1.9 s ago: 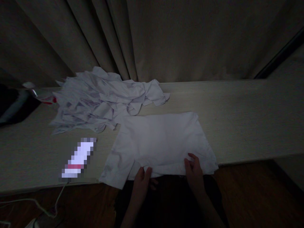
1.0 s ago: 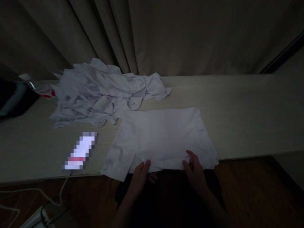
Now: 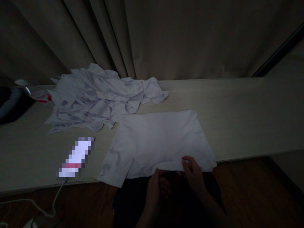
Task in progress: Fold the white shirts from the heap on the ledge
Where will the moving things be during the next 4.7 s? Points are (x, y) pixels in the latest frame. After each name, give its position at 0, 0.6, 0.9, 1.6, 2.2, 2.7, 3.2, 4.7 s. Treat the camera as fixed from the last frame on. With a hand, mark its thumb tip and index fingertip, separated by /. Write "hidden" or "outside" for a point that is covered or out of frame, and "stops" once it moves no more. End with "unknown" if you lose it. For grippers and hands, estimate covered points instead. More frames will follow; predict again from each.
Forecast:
left hand: (158, 168)/(166, 172) (155, 171)/(160, 184) (170, 170)/(172, 179) (166, 167)/(173, 177) (160, 170)/(166, 183) (177, 163)/(174, 163) (177, 159)/(175, 161) (158, 168)/(158, 186)
right hand: (183, 161)/(182, 159) (183, 159)/(182, 161) (183, 160)/(181, 159) (180, 168)/(180, 182) (180, 163)/(183, 176) (182, 162)/(183, 174) (178, 165)/(179, 177) (184, 164)/(183, 178)

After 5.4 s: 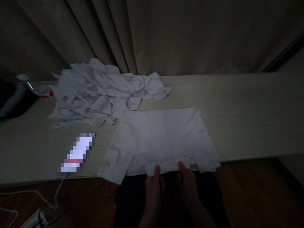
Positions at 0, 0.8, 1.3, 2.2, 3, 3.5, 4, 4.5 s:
left hand: (160, 167)/(161, 184) (151, 164)/(154, 179) (148, 164)/(156, 177) (145, 167)/(146, 167) (143, 161)/(143, 171) (147, 162)/(144, 170) (145, 158)/(147, 162) (142, 159)/(144, 164)
right hand: (179, 163)/(181, 179) (186, 161)/(180, 175) (185, 160)/(181, 175) (185, 161)/(186, 160) (186, 156)/(187, 165) (185, 156)/(186, 164) (188, 154)/(184, 158) (187, 153)/(185, 160)

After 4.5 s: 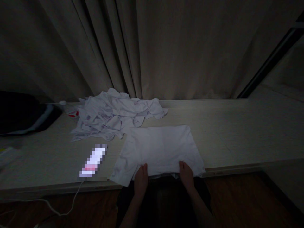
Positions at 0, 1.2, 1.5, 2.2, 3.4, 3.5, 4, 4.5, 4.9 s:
left hand: (146, 164)/(148, 170) (162, 149)/(162, 150) (163, 147)/(163, 149) (160, 154)/(160, 156) unknown
right hand: (180, 161)/(179, 167) (177, 168)/(177, 163) (174, 164)/(175, 159) (163, 183)/(158, 173) (199, 164)/(200, 160) (200, 164)/(203, 161) (201, 165)/(202, 167) (201, 166)/(203, 163) (200, 171)/(200, 172)

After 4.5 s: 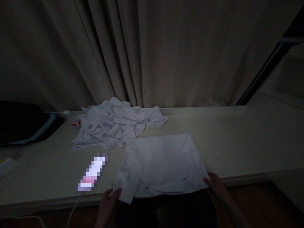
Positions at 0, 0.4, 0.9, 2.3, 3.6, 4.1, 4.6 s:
left hand: (121, 188)/(116, 188) (119, 194)/(121, 198) (115, 192)/(109, 196) (191, 187)/(190, 190) (116, 192)/(115, 198) (114, 195)/(113, 202) (114, 192)/(117, 197)
right hand: (205, 177)/(207, 174) (205, 182)/(204, 183) (205, 184)/(203, 185) (208, 183)/(208, 188) (132, 182)/(129, 178) (133, 187)/(131, 176) (122, 199)/(122, 182)

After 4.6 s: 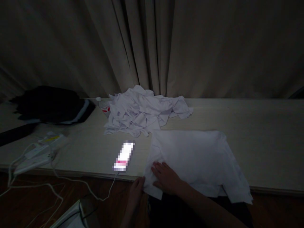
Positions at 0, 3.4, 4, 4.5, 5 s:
white short-sleeved shirt: (193, 165) (200, 158) (232, 152) (216, 155) (213, 156)
left hand: (145, 177)/(147, 181) (181, 161)/(178, 157) (227, 152)/(226, 150) (218, 160)/(214, 163) (214, 161)/(210, 160)
right hand: (154, 185)/(151, 169) (184, 134)/(186, 128) (197, 123)/(194, 122) (183, 149)/(180, 135) (182, 142)/(181, 139)

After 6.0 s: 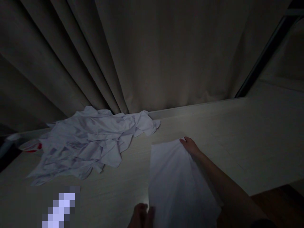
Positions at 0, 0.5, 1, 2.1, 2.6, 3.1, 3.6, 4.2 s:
white short-sleeved shirt: (178, 186) (183, 188) (180, 186) (184, 191) (176, 184) (178, 184) (173, 176) (176, 177)
right hand: (181, 139)/(181, 143) (187, 145)/(190, 150) (204, 186)/(204, 183) (213, 212)/(207, 198) unknown

